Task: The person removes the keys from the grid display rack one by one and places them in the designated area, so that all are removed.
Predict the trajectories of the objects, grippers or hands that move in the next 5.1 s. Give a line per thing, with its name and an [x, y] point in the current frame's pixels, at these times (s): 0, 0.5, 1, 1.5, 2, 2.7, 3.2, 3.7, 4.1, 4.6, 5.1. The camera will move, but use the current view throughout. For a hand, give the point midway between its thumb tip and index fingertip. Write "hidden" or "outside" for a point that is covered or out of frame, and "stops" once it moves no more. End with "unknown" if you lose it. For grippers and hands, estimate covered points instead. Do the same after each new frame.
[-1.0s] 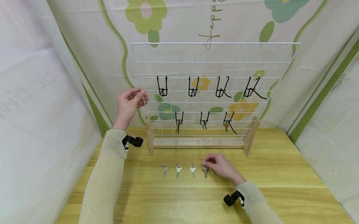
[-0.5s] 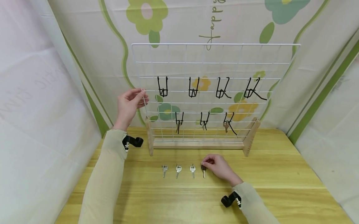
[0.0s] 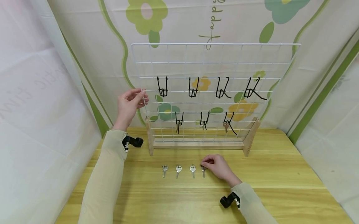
small metal key: [178, 126] [178, 126] [178, 126] [178, 126] [178, 126] [178, 126] [178, 127] [179, 127] [180, 129] [179, 134] [179, 136]
right hand: [201, 165] [206, 157] [208, 145] [196, 142] [185, 133] [180, 126] [180, 124] [180, 124] [181, 126] [181, 130] [182, 134]

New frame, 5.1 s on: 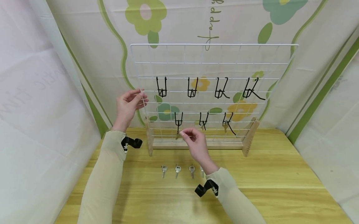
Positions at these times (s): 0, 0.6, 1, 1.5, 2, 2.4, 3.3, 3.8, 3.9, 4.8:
small metal key: [178, 136] [183, 141] [191, 144] [203, 149] [215, 155] [218, 161] [216, 168] stops
right hand: [181, 134] [185, 139] [193, 142] [206, 145] [218, 151] [221, 157] [215, 163] stops

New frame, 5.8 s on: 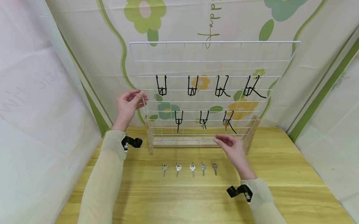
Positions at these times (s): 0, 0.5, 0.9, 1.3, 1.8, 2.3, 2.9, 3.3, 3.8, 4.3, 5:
small metal key: [203, 124] [203, 124] [203, 124] [203, 124] [203, 126] [204, 131] [206, 134] [208, 135] [214, 140] [222, 148] [230, 160]
right hand: [216, 138] [208, 126] [206, 124] [205, 123] [206, 124] [207, 128] [209, 131] [213, 132] [218, 137] [227, 146] [234, 156]

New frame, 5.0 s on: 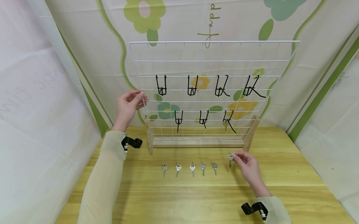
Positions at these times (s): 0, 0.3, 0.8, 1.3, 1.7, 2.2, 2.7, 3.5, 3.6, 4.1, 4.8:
right hand: [234, 156] [234, 158] [232, 161] [231, 162] [230, 162] [230, 162] [230, 162] [233, 158] [233, 156] [235, 139] [228, 124]

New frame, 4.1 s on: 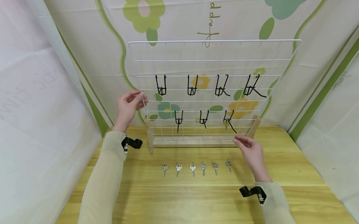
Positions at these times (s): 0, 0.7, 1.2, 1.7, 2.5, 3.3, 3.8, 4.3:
small metal key: [226, 124] [226, 124] [224, 126] [226, 127] [233, 135] [246, 145] [242, 158] [241, 166]
right hand: [236, 139] [228, 123] [229, 122] [231, 124] [238, 131] [250, 140] [245, 153] [243, 161]

